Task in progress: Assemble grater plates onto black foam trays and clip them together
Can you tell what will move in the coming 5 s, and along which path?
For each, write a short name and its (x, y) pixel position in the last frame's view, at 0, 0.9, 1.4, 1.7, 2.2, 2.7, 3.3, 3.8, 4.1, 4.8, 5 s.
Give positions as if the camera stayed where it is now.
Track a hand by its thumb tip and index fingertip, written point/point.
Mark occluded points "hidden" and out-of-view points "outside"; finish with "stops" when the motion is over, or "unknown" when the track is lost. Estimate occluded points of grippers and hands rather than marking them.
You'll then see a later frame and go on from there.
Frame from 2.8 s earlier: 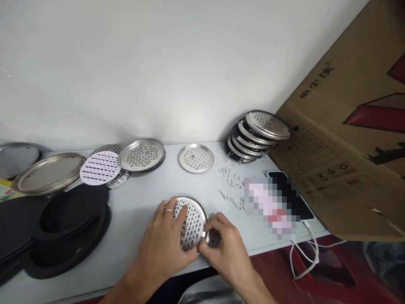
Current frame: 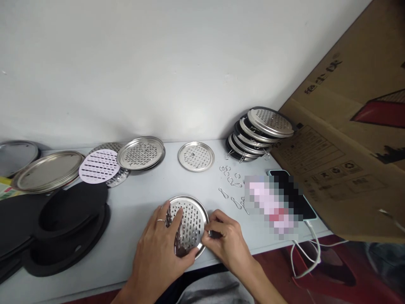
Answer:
round steel grater plate: (185, 226) (185, 225) (180, 223) (179, 220) (181, 219) (180, 217) (180, 223) (185, 221) (185, 220) (190, 225) (192, 250)
plain round steel plate: (49, 171) (49, 171) (49, 171) (49, 171) (49, 171) (49, 171) (49, 171) (49, 171) (53, 171) (149, 212) (184, 218)
left hand: (186, 240)/(182, 210) (187, 243)/(184, 210) (190, 240)/(200, 221) (188, 238)/(199, 225) (193, 236)/(200, 226) (193, 233)/(200, 227) (143, 228)/(141, 204) (67, 203)/(57, 189) (44, 176)/(46, 178) (122, 203)/(126, 208) (160, 197)/(162, 209)
right hand: (209, 231)/(203, 239) (210, 231)/(202, 234) (209, 230)/(205, 231) (208, 231)/(205, 229) (204, 234)/(198, 230) (204, 233)/(198, 230) (185, 250)/(184, 214) (183, 246)/(191, 217) (184, 243)/(191, 217) (207, 231)/(213, 199) (213, 222)/(211, 201)

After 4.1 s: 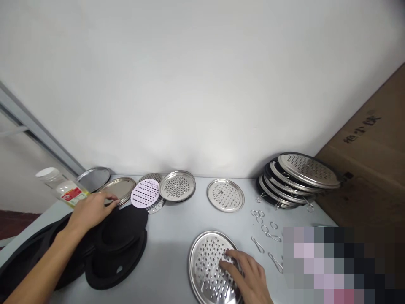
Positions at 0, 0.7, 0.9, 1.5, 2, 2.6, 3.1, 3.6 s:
round steel grater plate: (214, 267) (220, 273) outside hidden hidden hidden hidden (217, 261)
plain round steel plate: (118, 191) (182, 246) (213, 263) (211, 268) (211, 267) (212, 263) (216, 262) (214, 276)
left hand: (116, 195)/(114, 197) (166, 230)/(165, 236) (193, 232)/(193, 245) (191, 248)/(192, 239) (192, 245)/(192, 239) (195, 244)/(192, 236) (193, 250)/(190, 241) (186, 254)/(185, 248)
right hand: (212, 298)/(221, 264) (240, 288)/(246, 247) (247, 277)/(243, 250) (234, 283)/(234, 253) (231, 277)/(232, 246) (233, 272)/(234, 246) (232, 273)/(236, 253) (236, 282)/(236, 277)

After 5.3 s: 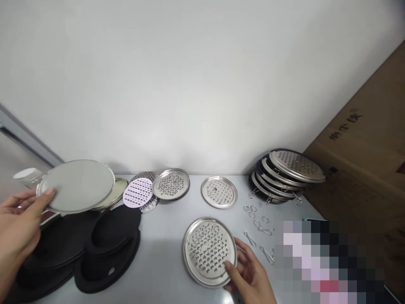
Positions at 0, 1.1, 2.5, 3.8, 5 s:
round steel grater plate: (209, 251) (209, 248) (202, 279) hidden hidden
plain round steel plate: (76, 186) (106, 191) stops
round steel grater plate: (171, 184) (171, 184) (203, 244) (214, 259) (228, 258)
left hand: (62, 181)/(41, 195) (148, 199)/(148, 191) (186, 233)/(184, 228) (196, 251)/(201, 242) unknown
right hand: (225, 254)/(232, 239) (226, 261)/(233, 239) (221, 263)/(225, 239) (236, 260)/(230, 261) (241, 252)/(245, 249)

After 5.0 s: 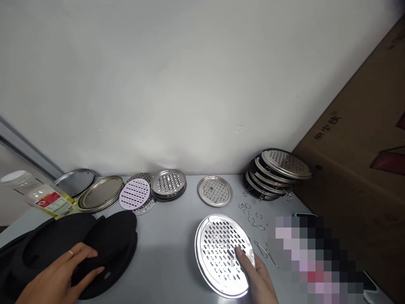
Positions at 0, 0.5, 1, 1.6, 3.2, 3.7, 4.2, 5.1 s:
round steel grater plate: (225, 254) (222, 259) (223, 265) (217, 271) (204, 283) hidden hidden hidden
round black foam tray: hidden hidden (189, 262) (186, 266) (194, 253) (203, 275) (198, 265) (197, 263)
right hand: (236, 247)/(240, 245) (238, 246)/(233, 241) (235, 251)/(239, 238) (231, 261)/(234, 237) outside/(212, 258) (222, 283)/(222, 286) (216, 274)/(217, 256) (248, 240)/(245, 241)

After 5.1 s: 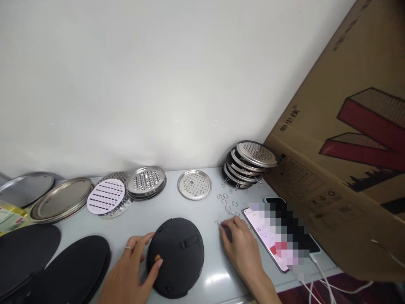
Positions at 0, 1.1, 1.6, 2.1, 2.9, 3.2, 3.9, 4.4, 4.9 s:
small metal snap clip: (220, 225) (236, 233) (242, 246) (226, 240) (206, 229) (211, 232) (209, 235) (208, 238) (211, 238)
small metal ring: hidden hidden (220, 203) (203, 220) (201, 224) (206, 231) (204, 236) (204, 240) (206, 239)
left hand: (154, 255)/(154, 237) (220, 214)/(222, 211) (223, 206)/(221, 197) (201, 213)/(200, 220) (196, 227)/(205, 222) (203, 234)/(206, 230) (204, 232)/(205, 242) (203, 236)/(200, 245) (199, 244)/(200, 249)
right hand: (224, 228)/(222, 229) (238, 230)/(232, 234) (244, 240)/(239, 245) (228, 235)/(223, 237) (207, 233)/(204, 231) (212, 230)/(209, 229) (212, 232)/(210, 233) (211, 237)/(210, 240) (213, 237)/(211, 239)

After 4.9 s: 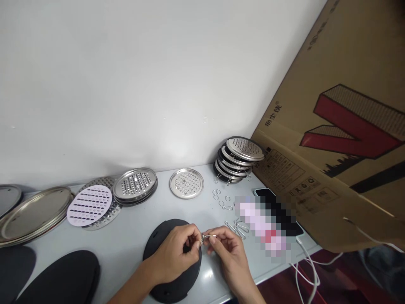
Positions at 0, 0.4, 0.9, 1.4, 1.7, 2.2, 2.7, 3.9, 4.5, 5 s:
small metal snap clip: (208, 236) (210, 239) (210, 238) (208, 242) (205, 239) (201, 240) (202, 245) (208, 238) (208, 242) (206, 243)
left hand: (197, 244)/(197, 250) (197, 246)/(199, 249) (196, 244)/(199, 248) (195, 243)/(198, 248) (196, 237)/(199, 241) (198, 235)/(204, 243) (201, 235)/(203, 244) (204, 241)/(207, 249) (200, 244)/(205, 238) (204, 242)/(209, 249)
right hand: (210, 235)/(208, 237) (209, 236)/(208, 240) (211, 237)/(209, 243) (208, 242)/(205, 249) (207, 244)/(202, 244) (206, 251)/(199, 247) (205, 252)/(198, 251) (218, 247)/(216, 250) (218, 249)/(217, 252) (207, 246)/(205, 235)

